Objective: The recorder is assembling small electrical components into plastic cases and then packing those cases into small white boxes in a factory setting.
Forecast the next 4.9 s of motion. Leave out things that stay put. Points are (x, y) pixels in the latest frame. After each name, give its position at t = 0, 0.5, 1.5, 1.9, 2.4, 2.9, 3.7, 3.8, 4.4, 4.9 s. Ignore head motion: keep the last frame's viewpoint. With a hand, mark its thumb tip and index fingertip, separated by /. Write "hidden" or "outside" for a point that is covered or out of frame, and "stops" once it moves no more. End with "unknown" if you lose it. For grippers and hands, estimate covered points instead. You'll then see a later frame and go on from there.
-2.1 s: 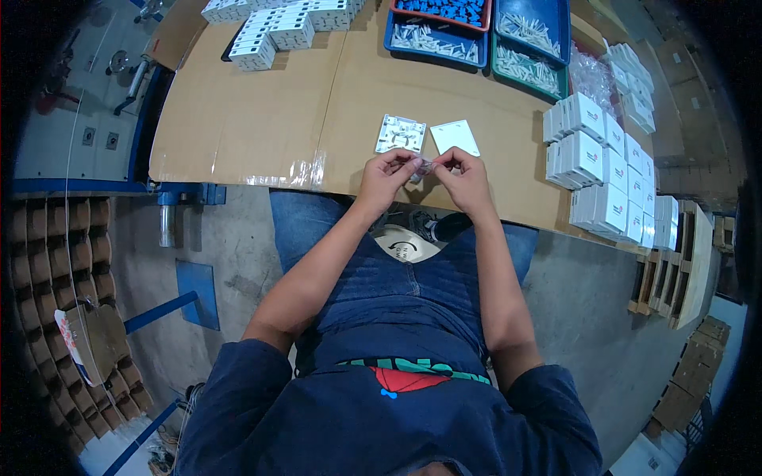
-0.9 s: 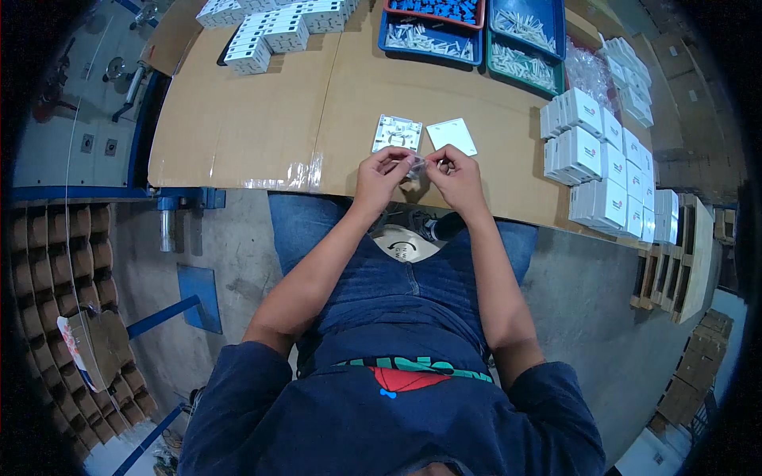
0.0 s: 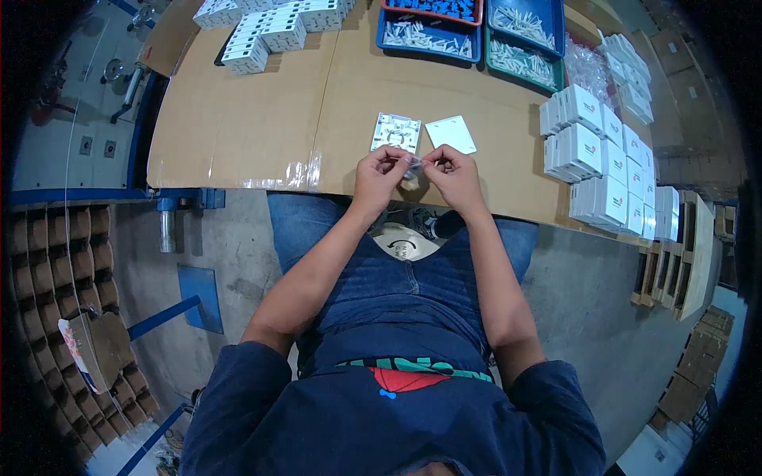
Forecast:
small clear bag of parts: (412, 169) (410, 170) (413, 170) (411, 170) (413, 171) (416, 168) (402, 140) (400, 139) (393, 141) (393, 138)
left hand: (406, 157)/(409, 155) (407, 157)/(409, 154) (408, 156)/(410, 152) (408, 157)/(410, 153) (410, 160)/(410, 158) (400, 152)/(410, 156) (388, 143)/(388, 130) (386, 142)/(386, 128) (383, 142)/(382, 135) (382, 139)/(377, 131)
right hand: (422, 165)/(424, 162) (420, 165)/(422, 160) (420, 164)/(423, 161) (418, 163)/(421, 158) (417, 163)/(419, 161) (431, 157)/(424, 155) (414, 140)/(412, 133) (413, 138)/(412, 132) (405, 146)/(406, 141) (405, 147)/(405, 141)

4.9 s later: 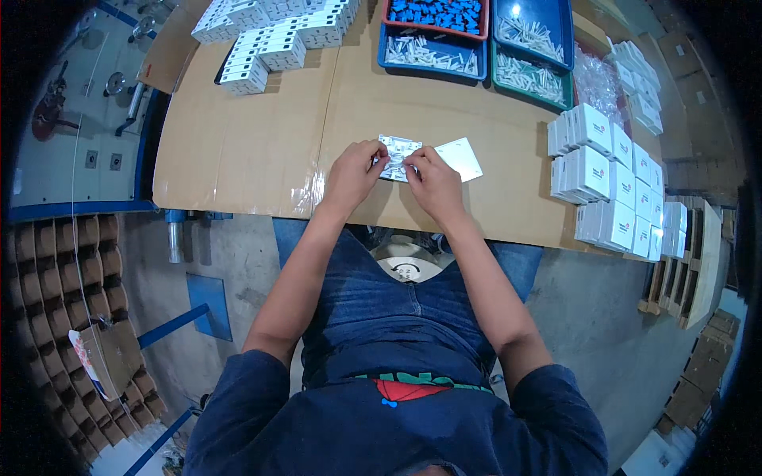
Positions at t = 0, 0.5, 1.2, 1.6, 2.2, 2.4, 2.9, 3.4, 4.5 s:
left hand: (385, 162)/(381, 154) (391, 179)/(382, 164) (383, 184)/(380, 170) (379, 183)/(380, 168) (383, 187)/(384, 170) (384, 187)/(385, 169) (383, 187)/(385, 170) (394, 188)/(383, 143) (408, 192)/(382, 140)
right hand: (408, 171)/(408, 165) (406, 180)/(406, 170) (402, 177)/(404, 170) (401, 179)/(399, 168) (404, 177)/(405, 173) (401, 181)/(403, 175) (404, 183)/(405, 176) (414, 182)/(413, 172) (432, 11)/(435, 2)

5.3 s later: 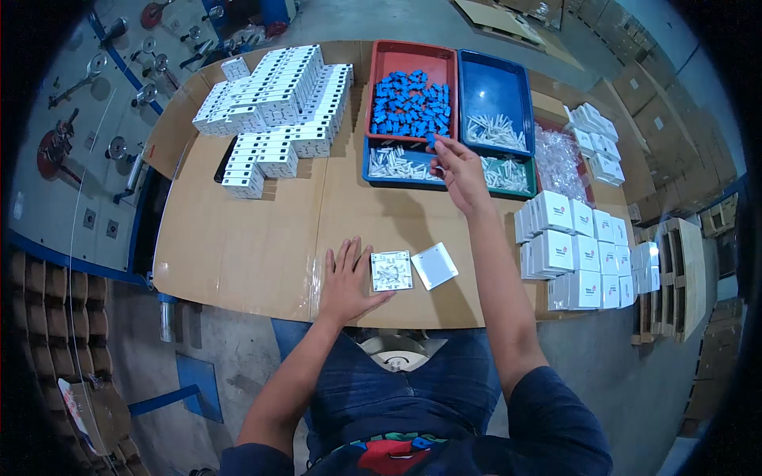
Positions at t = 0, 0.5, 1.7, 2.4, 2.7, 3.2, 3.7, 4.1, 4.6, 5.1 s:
small clear bag of parts: (391, 275) (391, 275) (391, 275) (391, 275) (391, 275) (391, 275) (391, 275) (372, 264) (370, 280) (378, 291)
white plastic case base: (392, 271) (392, 271) (392, 271) (392, 271) (392, 271) (392, 271) (389, 270) (371, 262) (369, 277) (377, 288)
blue connector: (431, 140) (440, 200) (386, 254) (380, 257) (380, 258) (378, 258) (374, 257) (352, 249) (347, 265) (357, 272)
right hand: (436, 145)/(432, 135) (458, 203)/(434, 187) (389, 263)/(389, 245) (384, 267)/(380, 251) (385, 266)/(381, 250) (383, 279)/(380, 255) (395, 268)/(399, 246) (435, 266)/(452, 249) (453, 255)/(424, 241) (464, 253)/(423, 241)

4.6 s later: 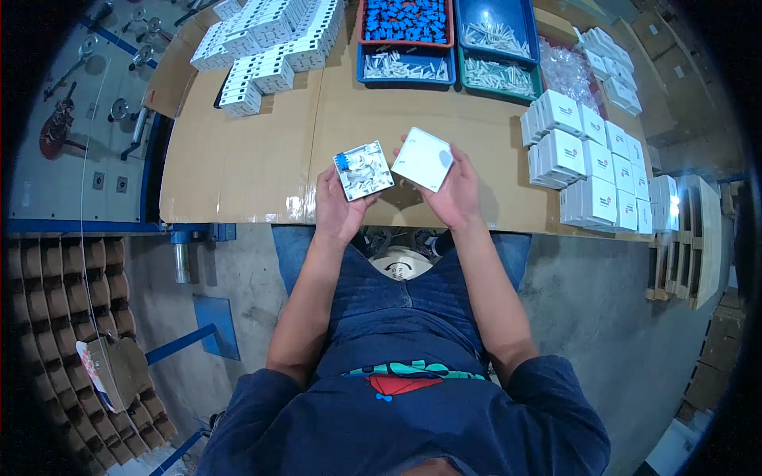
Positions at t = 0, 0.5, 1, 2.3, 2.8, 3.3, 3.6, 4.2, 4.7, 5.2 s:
white plastic case base: (363, 170) (372, 182) (374, 189) (374, 192) (388, 172) (391, 190) (395, 194) (401, 190) stops
white square case lid: (423, 159) (423, 161) (392, 188) (388, 191) (391, 190) (392, 202) (396, 205) (402, 200) stops
blue connector: (342, 162) (353, 169) (372, 170) hidden hidden hidden hidden hidden hidden hidden
left hand: (335, 167)/(359, 151) (339, 172)/(365, 154) (357, 177)/(391, 171) (367, 181)/(395, 176) (384, 198)/(387, 181) (380, 213)/(381, 189) (384, 215)/(387, 194) (385, 210)/(381, 181) stops
right hand: (451, 145)/(420, 134) (462, 143)/(419, 132) (384, 218)/(387, 159) (382, 223)/(380, 164) (395, 210)/(401, 178) (390, 217)/(393, 187) (401, 213)/(400, 186) (407, 208)/(408, 184) stops

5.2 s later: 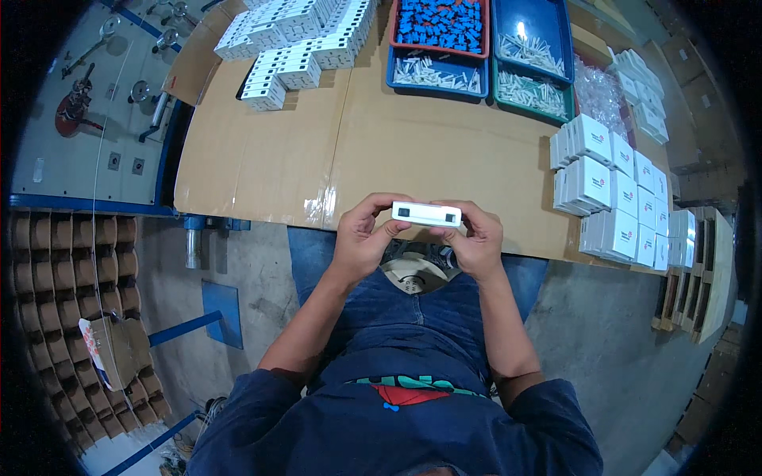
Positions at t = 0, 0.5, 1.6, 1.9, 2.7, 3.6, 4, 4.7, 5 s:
white plastic case base: (426, 212) (422, 199) (443, 188) (410, 142) (316, 32) (306, 31) (301, 35) hidden hidden
white square case lid: (426, 220) (420, 218) (462, 183) (434, 136) hidden hidden hidden hidden hidden
left hand: (407, 223)/(407, 201) (409, 211)/(409, 192) (358, 189)/(358, 168) (333, 181)/(335, 179) (363, 179)/(339, 162) (365, 182)/(339, 163) (362, 184)/(338, 166) (334, 187)/(331, 181) (418, 269)/(411, 270)
right hand: (428, 228)/(434, 203) (428, 219)/(431, 197) (444, 185)/(442, 175) (416, 138)/(416, 131) (323, 34)/(336, 24) (316, 35)/(331, 29) (338, 72)/(342, 68) (506, 206)/(507, 199) (571, 212)/(586, 200)

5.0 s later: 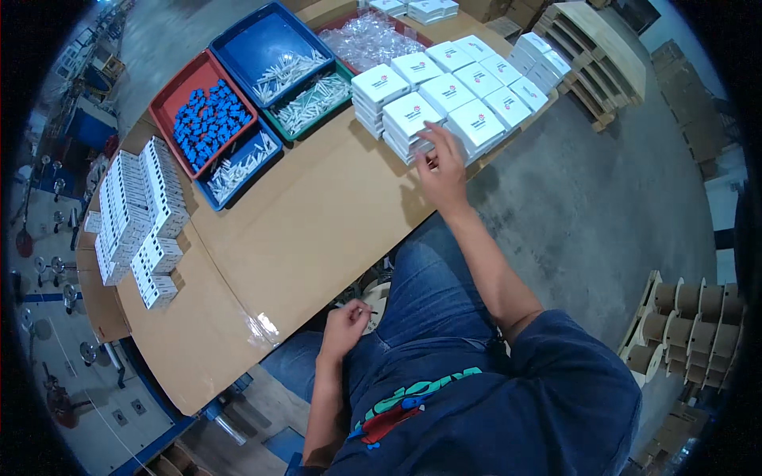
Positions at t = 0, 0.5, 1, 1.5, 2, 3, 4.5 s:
closed white case with logo: (412, 118) (409, 119) (409, 120) (388, 150) (311, 266) (305, 292) (309, 284)
left hand: (362, 308)/(360, 312) (349, 298)/(356, 306) (348, 295)/(357, 302) (355, 297)/(369, 299) (280, 264)/(303, 239) (318, 287)/(284, 253) (311, 282)/(313, 258)
right hand: (418, 156)/(419, 135) (410, 147)/(412, 117) (427, 141)/(421, 117) (401, 172)/(400, 147) (345, 281)/(327, 249) (333, 325)/(295, 256) (329, 305)/(302, 272)

